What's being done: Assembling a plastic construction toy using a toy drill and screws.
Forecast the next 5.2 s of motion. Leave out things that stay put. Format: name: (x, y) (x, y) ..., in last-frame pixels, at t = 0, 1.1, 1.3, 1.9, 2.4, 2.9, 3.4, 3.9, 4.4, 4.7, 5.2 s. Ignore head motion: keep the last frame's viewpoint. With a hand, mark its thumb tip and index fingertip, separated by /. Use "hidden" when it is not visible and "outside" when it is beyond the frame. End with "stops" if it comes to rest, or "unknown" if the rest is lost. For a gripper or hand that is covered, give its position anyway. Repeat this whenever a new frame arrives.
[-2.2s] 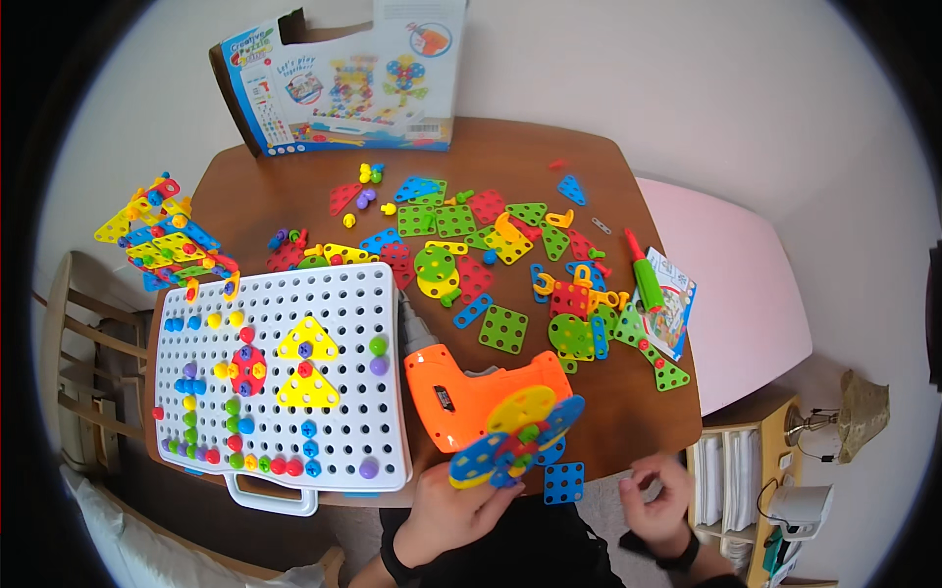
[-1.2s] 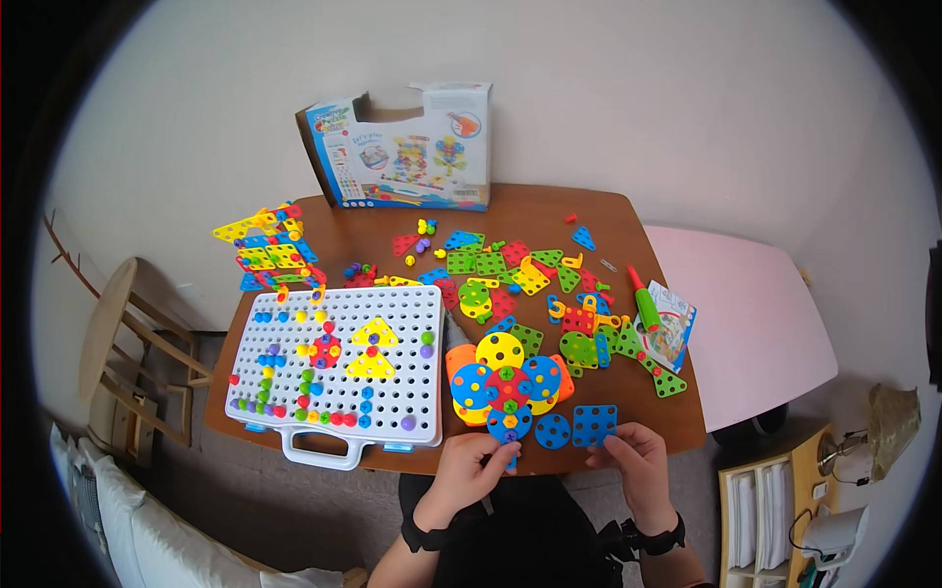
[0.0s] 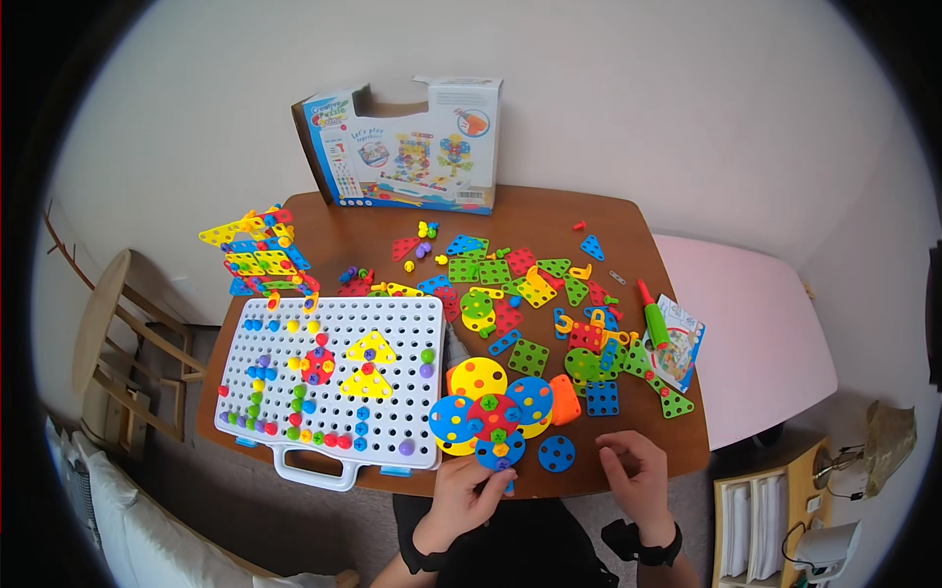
blue and yellow toy flower assembly: (492, 416) (521, 421) (525, 426) (518, 431) (485, 424) (489, 418) (488, 417) (481, 417) (480, 414) (483, 409) (499, 394)
blue round plate: (556, 453) (561, 447) (565, 445) (576, 427) (585, 420) (586, 417) (575, 428) (564, 433) stops
green leaf assembly with red screws: (653, 379) (653, 379) (653, 379) (653, 379) (653, 379) (653, 379) (653, 379) (653, 379) (653, 379) (656, 380) (639, 427)
right hand: (604, 453)/(604, 438) (559, 470)/(563, 448) (561, 465)/(569, 447) (573, 451)/(572, 435) (578, 445)/(581, 428) (579, 440)/(586, 421) (571, 447)/(577, 432) (563, 457)/(569, 432) (677, 414)/(689, 404) (676, 409)/(676, 411) (685, 429)/(671, 436)

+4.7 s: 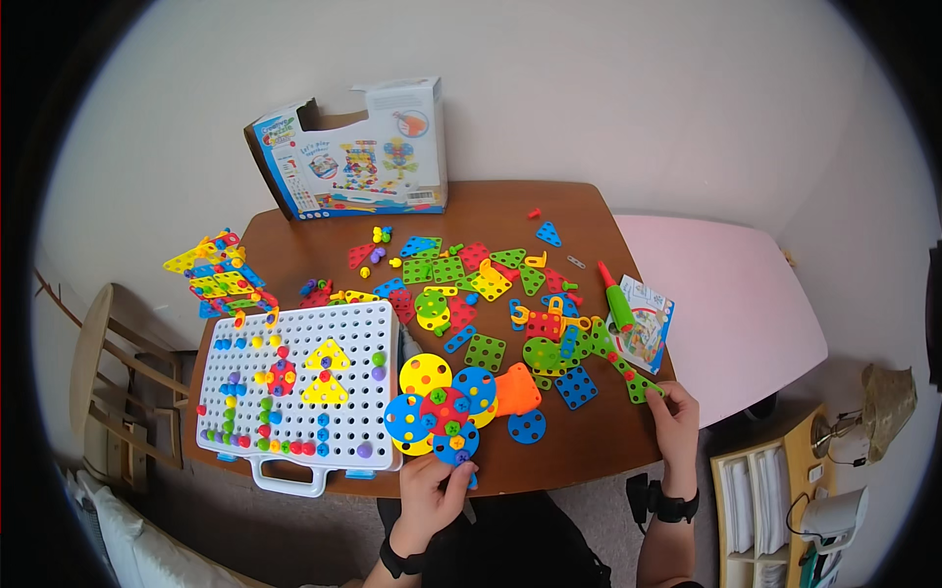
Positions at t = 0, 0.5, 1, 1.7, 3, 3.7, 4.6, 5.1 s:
blue and yellow toy flower assembly: (442, 409) (456, 392) (453, 387) (441, 401) (446, 411) (442, 417) stops
green leaf assembly with red screws: (621, 365) (596, 415) (476, 469) (492, 499) (496, 488) (487, 492) stops
left hand: (470, 464)/(472, 470) (468, 457)/(478, 461) (471, 468)/(478, 461) (479, 466)/(489, 461) (479, 474)/(492, 457) (473, 482)/(486, 469) (478, 480)/(491, 470) (479, 488)/(492, 477)
right hand: (649, 392)/(650, 395) (652, 414)/(638, 422) (533, 446)/(526, 453) (551, 472)/(541, 471) (554, 458)/(547, 459) (535, 455)/(530, 459) (526, 455)/(523, 458) (533, 461)/(529, 462)

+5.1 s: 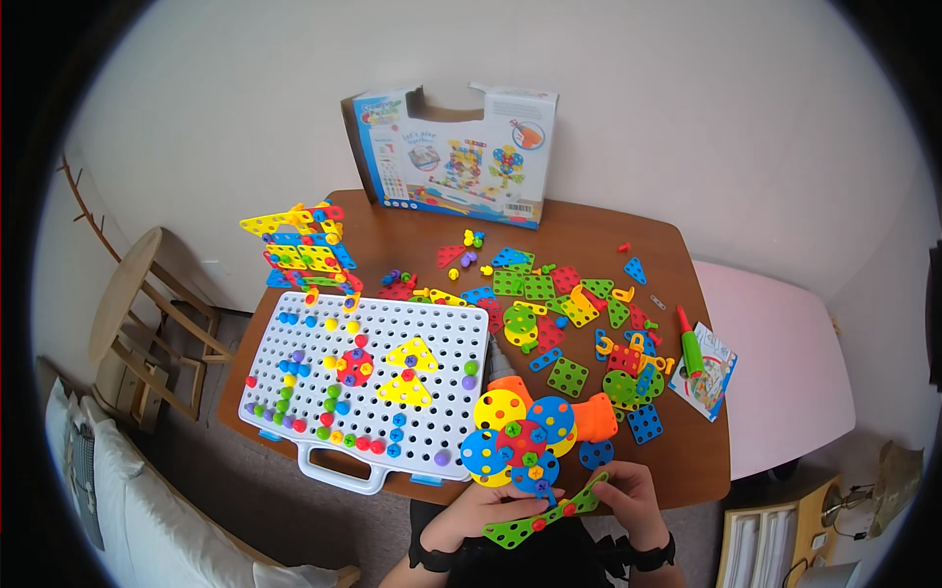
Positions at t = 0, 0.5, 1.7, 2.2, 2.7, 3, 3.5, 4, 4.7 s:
left hand: (541, 506)/(554, 498) (542, 510)/(558, 500) (542, 508)/(557, 497) (540, 508)/(554, 490) (539, 507)/(556, 498) (540, 511)/(558, 499) (542, 526)/(563, 510) stops

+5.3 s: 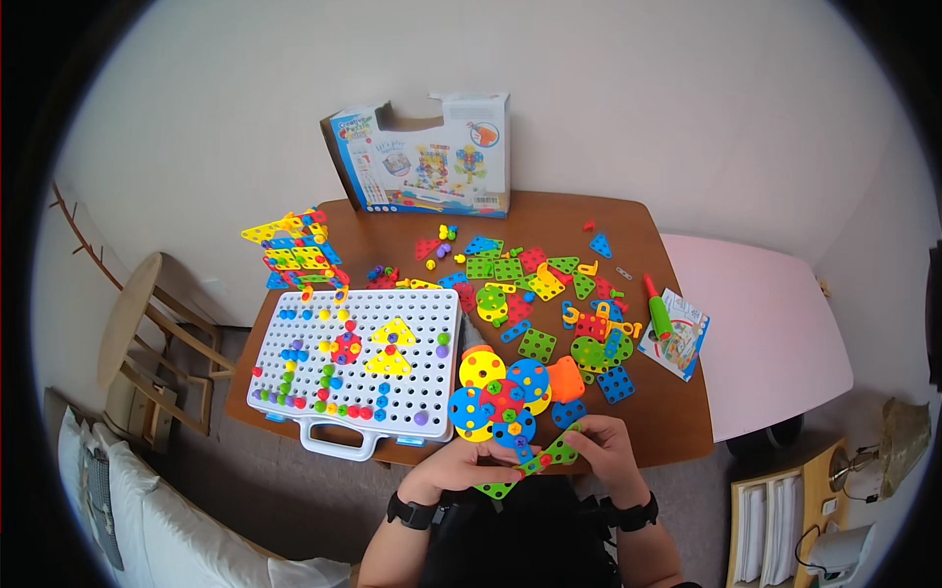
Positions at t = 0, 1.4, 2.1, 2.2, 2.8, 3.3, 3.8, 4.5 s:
blue and yellow toy flower assembly: (500, 398) (522, 458) (516, 450) (522, 450) (510, 436) (506, 446) stops
green leaf assembly with red screws: (533, 465) (560, 480) (556, 471) (573, 469) (580, 475) (582, 478) stops
small orange screw: hidden hidden (534, 235) (547, 235) (577, 484) (576, 484) (572, 486) (569, 490)
left hand: (519, 478)/(533, 466) (528, 506)/(538, 480) (535, 503)/(546, 473) (540, 508)/(557, 481) (569, 502)/(578, 479) (570, 509)/(578, 479) (567, 507)/(574, 475) (562, 509)/(572, 479)
right hand: (567, 437)/(563, 441) (526, 254)/(520, 251) (534, 240)/(534, 235) (546, 242)/(549, 239) (579, 503)/(582, 489) (580, 496)/(583, 483) (582, 495)/(576, 481) (588, 502)/(576, 492)

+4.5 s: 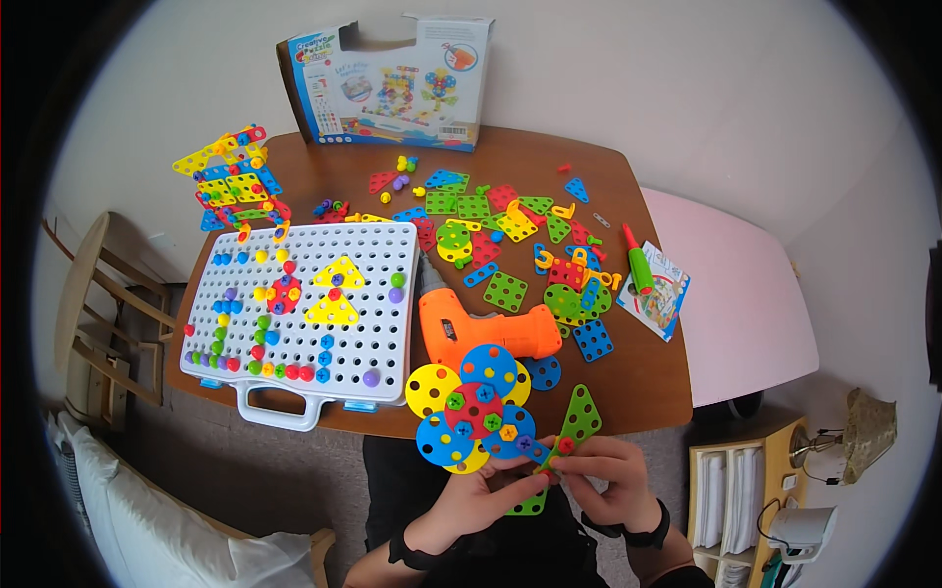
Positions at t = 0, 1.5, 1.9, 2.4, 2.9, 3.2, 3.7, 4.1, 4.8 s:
blue and yellow toy flower assembly: (473, 409) (477, 438) (481, 437) (474, 433) (454, 428) (449, 429) (454, 425) (460, 420) (470, 430)
green leaf assembly with red screws: (555, 454) (556, 441) (552, 432) (544, 422) (533, 416) (529, 417) (532, 425) (535, 430) (539, 431)
small orange screw: (549, 463) (544, 443) (541, 437) (603, 417) (635, 317) hidden hidden hidden hidden
orange toy drill: (471, 329) (471, 329) (471, 329) (471, 329) (471, 329) (471, 329) (466, 339) (466, 320) (628, 175)
left hand: (539, 484)/(550, 449) (541, 480)/(540, 438) (538, 474)/(536, 436) (533, 461)/(532, 425) (514, 453)/(516, 418) (505, 453)/(511, 415) (510, 463)/(519, 429) stops
right hand: (569, 475)/(556, 465) (547, 460)/(547, 453) (544, 457)/(554, 455) (608, 419)/(612, 422) (636, 360)/(643, 336) (622, 373)/(627, 330) (524, 378)/(500, 323) (517, 361)/(492, 309) (631, 201)/(636, 191)

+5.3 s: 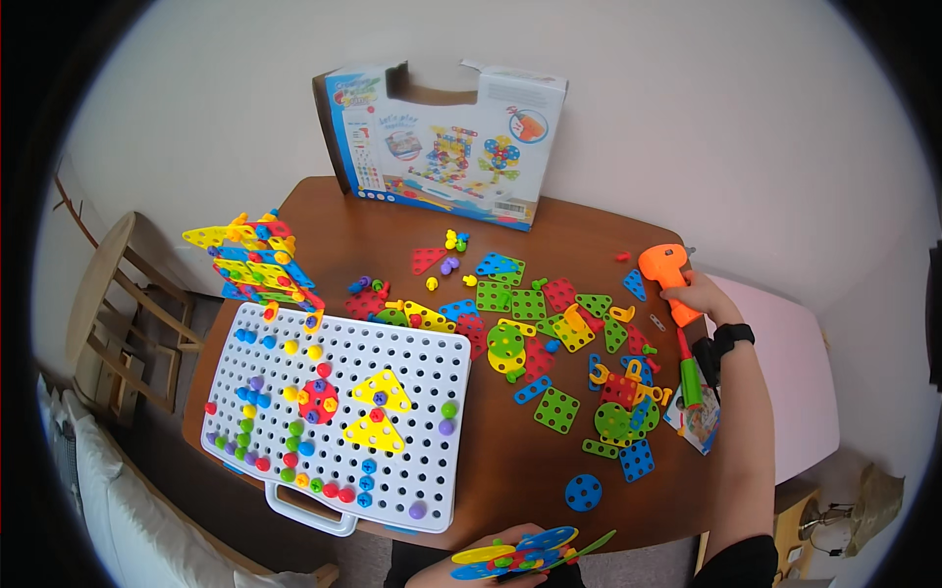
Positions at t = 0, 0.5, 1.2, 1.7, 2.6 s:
white pegboard case with mounted pieces: (334, 413) (334, 413) (334, 413) (325, 400) (312, 424)
left hand: (537, 577)/(560, 553) (545, 586)/(571, 563) outside/(560, 563) (552, 577)/(564, 554) (549, 558)/(561, 537)
right hand: (665, 296)/(671, 285) (572, 334)/(561, 278) (489, 339)/(476, 303) (428, 359)/(426, 319) (397, 434)/(396, 375)

